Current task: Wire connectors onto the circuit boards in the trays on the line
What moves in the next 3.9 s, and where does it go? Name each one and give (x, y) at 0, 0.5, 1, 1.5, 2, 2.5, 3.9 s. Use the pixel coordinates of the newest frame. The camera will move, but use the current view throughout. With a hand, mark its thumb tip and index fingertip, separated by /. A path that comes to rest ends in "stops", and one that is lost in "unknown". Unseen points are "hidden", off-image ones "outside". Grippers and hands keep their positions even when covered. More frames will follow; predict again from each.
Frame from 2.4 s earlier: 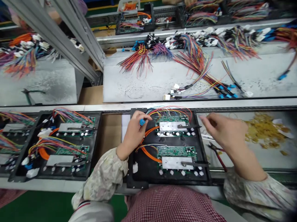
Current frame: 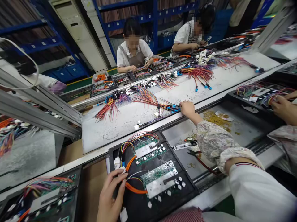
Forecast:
black tray with two circuit boards: (46, 199) (46, 199) (46, 199) (46, 199) outside outside outside
left hand: (123, 181)/(127, 177) (121, 188)/(125, 182) (121, 194)/(127, 188) (121, 189)/(126, 184) outside/(73, 210) outside outside/(143, 203)
right hand: (178, 108)/(180, 105) (180, 110)/(178, 107) (174, 116)/(172, 112) (165, 109)/(161, 107) unknown

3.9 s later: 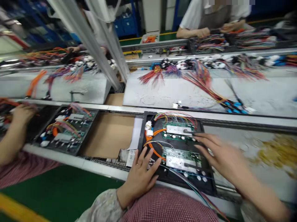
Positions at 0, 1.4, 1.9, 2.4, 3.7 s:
black tray with two circuit boards: (176, 151) hidden (100, 135) stops
bunch of red and yellow wires with blue connectors: (213, 94) (213, 94) (213, 94) (233, 84) (264, 80)
right hand: (198, 150)/(193, 142) (208, 139)/(201, 136) (233, 103)/(230, 100) (238, 93)/(236, 92) (261, 79)/(257, 79)

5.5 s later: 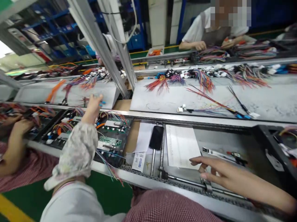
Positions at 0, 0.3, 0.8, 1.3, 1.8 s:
black tray with two circuit boards: (281, 151) (281, 151) outside (237, 161) (213, 153)
bunch of red and yellow wires with blue connectors: (94, 102) (107, 99) stops
left hand: (106, 92)/(103, 92) (154, 141)/(154, 130) (169, 157)/(170, 150) (180, 172)/(187, 161) (184, 182)/(200, 168)
right hand: (202, 173)/(192, 160) (293, 185)/outside outside (234, 201)/(223, 184) (246, 124)/(242, 120)

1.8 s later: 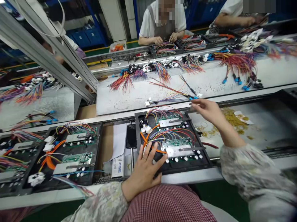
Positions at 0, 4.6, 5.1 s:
black tray with two circuit boards: (172, 139) (156, 136) (156, 136)
right hand: (192, 106)/(189, 104) (161, 166)/(160, 160) (163, 163)/(158, 164)

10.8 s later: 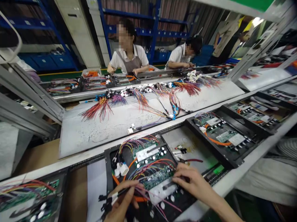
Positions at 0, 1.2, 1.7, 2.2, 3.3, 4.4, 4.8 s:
pink and purple wire harness with black connectors: (128, 192) (134, 187) (133, 189) (134, 190) (136, 190) (131, 189) (130, 189)
left hand: (135, 182)/(137, 181) (140, 183)/(143, 179) (139, 183)/(143, 181) (140, 185)/(145, 186) (141, 185)/(146, 186) (138, 183)/(143, 182) (138, 184)/(142, 184)
right hand: (174, 177)/(175, 181) (172, 171)/(171, 173) (174, 170)/(174, 170) (162, 190)/(158, 188) (161, 191)/(158, 188) (157, 181)/(156, 180) (158, 184)/(159, 179)

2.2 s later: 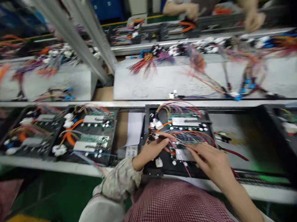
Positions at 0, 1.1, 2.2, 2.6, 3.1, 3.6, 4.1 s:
left hand: (171, 139)/(174, 141) (171, 140)/(175, 142) (171, 137)/(174, 138) (170, 137)/(173, 139) (170, 137)/(172, 139) (169, 135)/(172, 136) (170, 136)/(172, 136)
right hand: (190, 151)/(186, 149) (187, 151)/(184, 149) (184, 144)/(182, 143) (186, 146)/(186, 144) (191, 149)/(190, 148) (185, 146)/(182, 145) (184, 145)/(180, 144)

